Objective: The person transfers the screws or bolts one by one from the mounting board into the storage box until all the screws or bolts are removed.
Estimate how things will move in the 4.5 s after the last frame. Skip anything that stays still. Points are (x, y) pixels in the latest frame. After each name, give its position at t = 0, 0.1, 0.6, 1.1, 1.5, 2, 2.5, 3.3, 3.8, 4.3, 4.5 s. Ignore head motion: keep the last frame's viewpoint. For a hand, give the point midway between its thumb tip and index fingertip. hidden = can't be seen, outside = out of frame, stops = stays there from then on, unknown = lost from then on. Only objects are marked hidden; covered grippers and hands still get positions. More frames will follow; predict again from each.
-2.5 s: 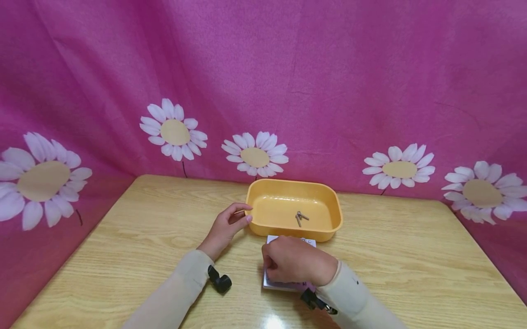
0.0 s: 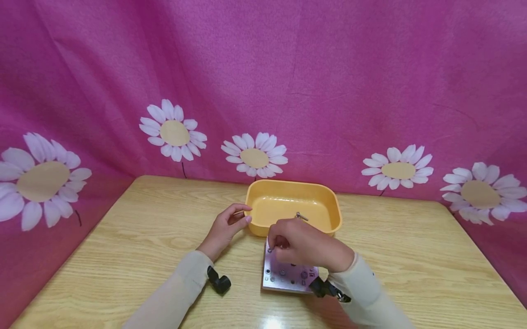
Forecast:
small metal screw: (271, 249) (275, 242) (288, 219) (293, 215) (295, 218) (295, 220) (295, 223) (279, 221) stops
right hand: (278, 246) (282, 238) (293, 214) (295, 209) (297, 211) (299, 215) (299, 216) (300, 212) (300, 211) (292, 230) (289, 244)

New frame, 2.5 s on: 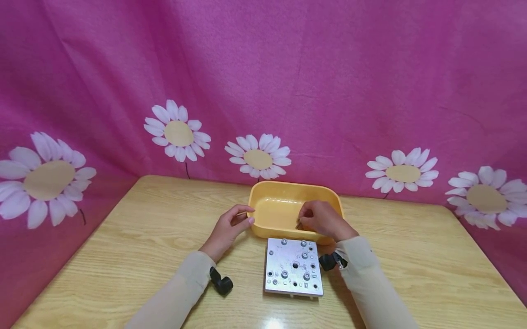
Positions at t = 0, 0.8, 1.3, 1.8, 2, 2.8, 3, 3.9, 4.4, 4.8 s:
small metal screw: (298, 225) (282, 222) stops
right hand: (302, 218) (303, 215) (303, 213) (295, 233) (292, 246) (279, 276) stops

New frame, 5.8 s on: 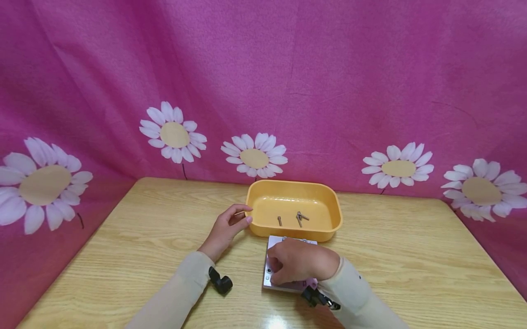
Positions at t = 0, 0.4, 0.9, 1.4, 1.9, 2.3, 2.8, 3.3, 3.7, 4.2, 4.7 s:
right hand: (279, 271) (274, 271) (276, 272) (276, 274) (278, 274) (279, 276) (278, 277) (279, 274) (279, 272) (279, 266) (285, 254)

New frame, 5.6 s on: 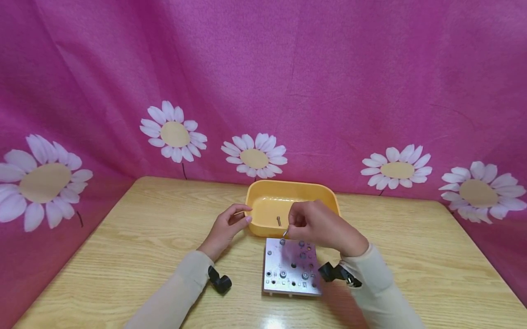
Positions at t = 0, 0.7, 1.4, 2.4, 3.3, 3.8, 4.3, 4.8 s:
small metal screw: (286, 233) (297, 217) (300, 215) (301, 216) hidden hidden hidden hidden
right hand: (296, 226) (303, 213) stops

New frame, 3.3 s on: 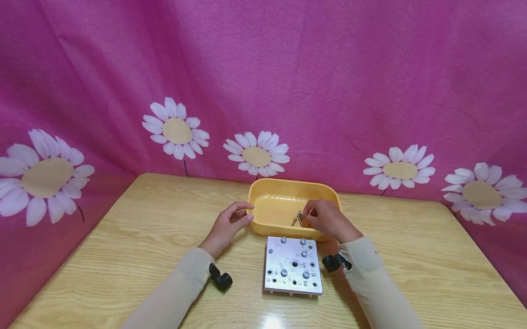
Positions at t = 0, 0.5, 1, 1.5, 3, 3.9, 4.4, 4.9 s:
right hand: (306, 215) (306, 215) (305, 215) (307, 213) (289, 222) (275, 240) (273, 247) (273, 247)

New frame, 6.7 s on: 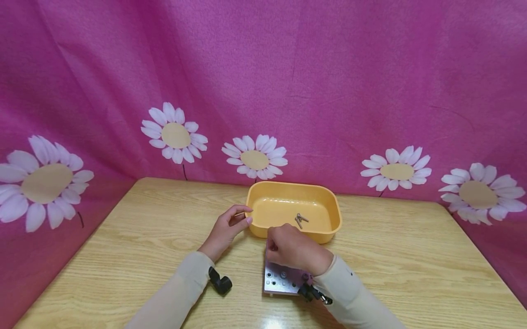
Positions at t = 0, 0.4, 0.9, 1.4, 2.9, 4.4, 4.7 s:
small metal screw: hidden hidden hidden (271, 246) (298, 220) stops
right hand: (273, 248) (273, 247) (273, 245) (276, 239) (302, 212) (304, 217) (303, 218)

